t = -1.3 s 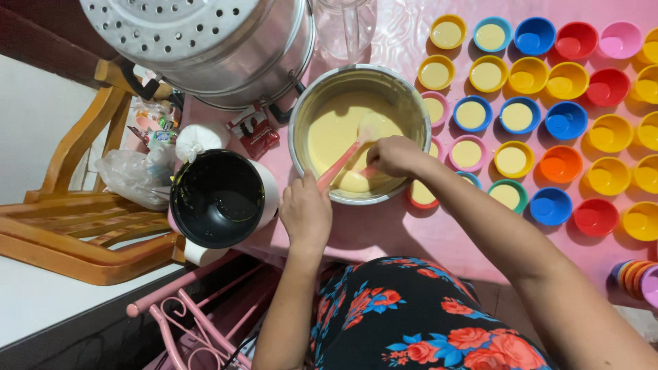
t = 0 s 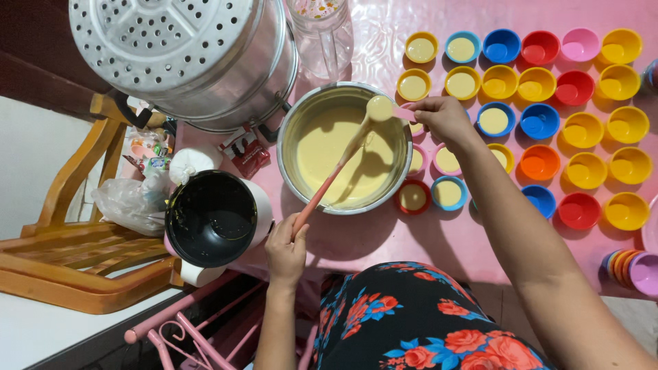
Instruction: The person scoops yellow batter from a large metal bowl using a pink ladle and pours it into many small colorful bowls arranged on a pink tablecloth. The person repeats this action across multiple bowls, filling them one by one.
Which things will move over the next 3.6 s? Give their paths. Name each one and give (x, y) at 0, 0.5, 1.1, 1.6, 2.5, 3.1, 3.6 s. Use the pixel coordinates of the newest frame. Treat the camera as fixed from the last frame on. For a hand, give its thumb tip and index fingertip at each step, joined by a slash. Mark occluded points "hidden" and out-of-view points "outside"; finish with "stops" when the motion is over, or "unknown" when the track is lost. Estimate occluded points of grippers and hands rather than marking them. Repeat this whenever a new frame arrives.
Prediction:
small pink ladle: (395, 112) (381, 123) (389, 135) (448, 111) (532, 40) (529, 31) (526, 37)
left hand: (307, 224)/(302, 215) (316, 223)/(309, 215) (311, 214)/(304, 208) (388, 188)/(363, 159) (512, 120)/(493, 88) stops
right hand: (417, 116)/(410, 109) (399, 123)/(392, 117) (410, 133)/(401, 127) (472, 114)/(464, 106) (544, 54)/(546, 38) (552, 49)/(548, 36) (545, 50)/(537, 41)

